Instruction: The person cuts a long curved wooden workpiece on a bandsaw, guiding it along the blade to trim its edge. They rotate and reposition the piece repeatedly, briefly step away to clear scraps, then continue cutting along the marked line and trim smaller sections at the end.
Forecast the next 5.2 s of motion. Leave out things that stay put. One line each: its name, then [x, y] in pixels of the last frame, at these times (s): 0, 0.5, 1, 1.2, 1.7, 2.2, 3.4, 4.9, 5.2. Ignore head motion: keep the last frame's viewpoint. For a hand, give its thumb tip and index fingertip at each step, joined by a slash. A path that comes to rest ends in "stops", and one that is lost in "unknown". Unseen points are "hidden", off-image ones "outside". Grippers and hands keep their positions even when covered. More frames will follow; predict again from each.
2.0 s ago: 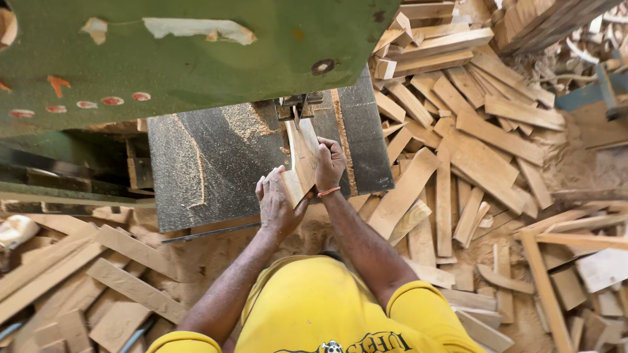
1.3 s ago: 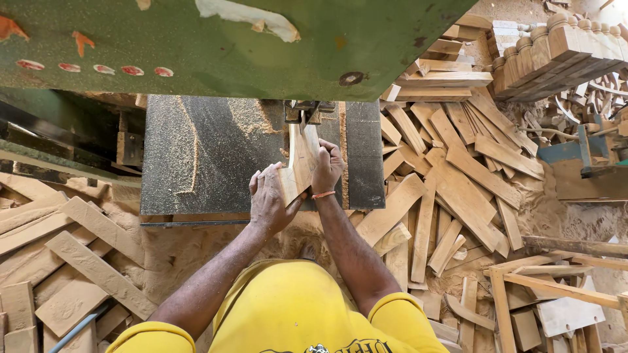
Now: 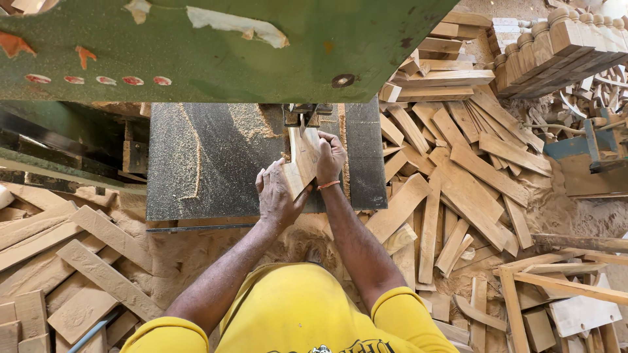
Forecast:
left hand: [309, 188]/[279, 158] [311, 184]/[282, 157] [300, 199]/[273, 162] [299, 209]/[275, 170] [307, 201]/[276, 161] [308, 200]/[275, 161] [311, 195]/[276, 158] [315, 191]/[278, 155] [317, 189]/[278, 154]
right hand: [324, 137]/[318, 130] [322, 130]/[316, 124] [319, 131]/[313, 126] [322, 139]/[316, 135] [318, 126]/[313, 122] [317, 122]/[313, 119] [314, 115]/[310, 113] stops

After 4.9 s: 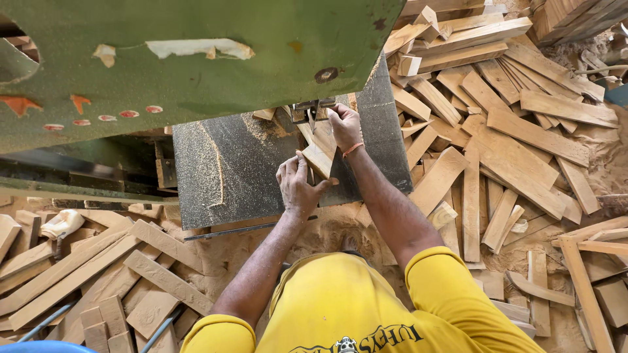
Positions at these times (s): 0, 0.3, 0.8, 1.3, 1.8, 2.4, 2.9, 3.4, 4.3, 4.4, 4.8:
left hand: [338, 182]/[297, 152] [339, 180]/[297, 151] [339, 182]/[297, 153] [341, 176]/[296, 150] [341, 172]/[296, 147] [340, 178]/[295, 153] [342, 169]/[297, 150] [341, 165]/[294, 147] [343, 171]/[298, 152] [343, 169]/[298, 152] [343, 164]/[297, 148]
right hand: [325, 104]/[320, 107] [325, 104]/[320, 107] [325, 107]/[319, 108] [323, 103]/[315, 102] [320, 103]/[313, 103] [320, 105]/[317, 110] [317, 103]/[309, 102] [312, 93]/[313, 103] [317, 104]/[308, 101] [315, 103]/[308, 102] [313, 96]/[309, 97]

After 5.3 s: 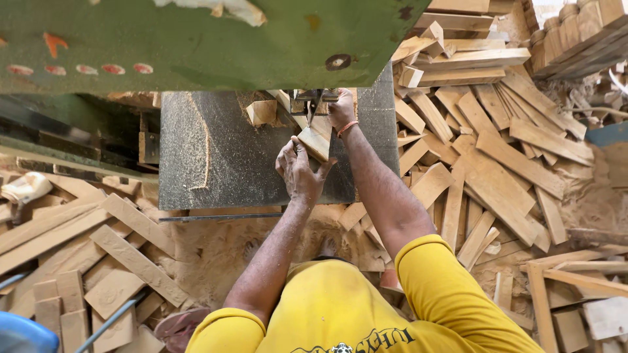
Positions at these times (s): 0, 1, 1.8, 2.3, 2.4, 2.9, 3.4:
right hand: [315, 87]/[311, 88] [328, 85]/[326, 83] [326, 85]/[323, 87] [329, 80]/[335, 102] [330, 82]/[333, 99] [330, 84]/[329, 91] [332, 83]/[329, 81]

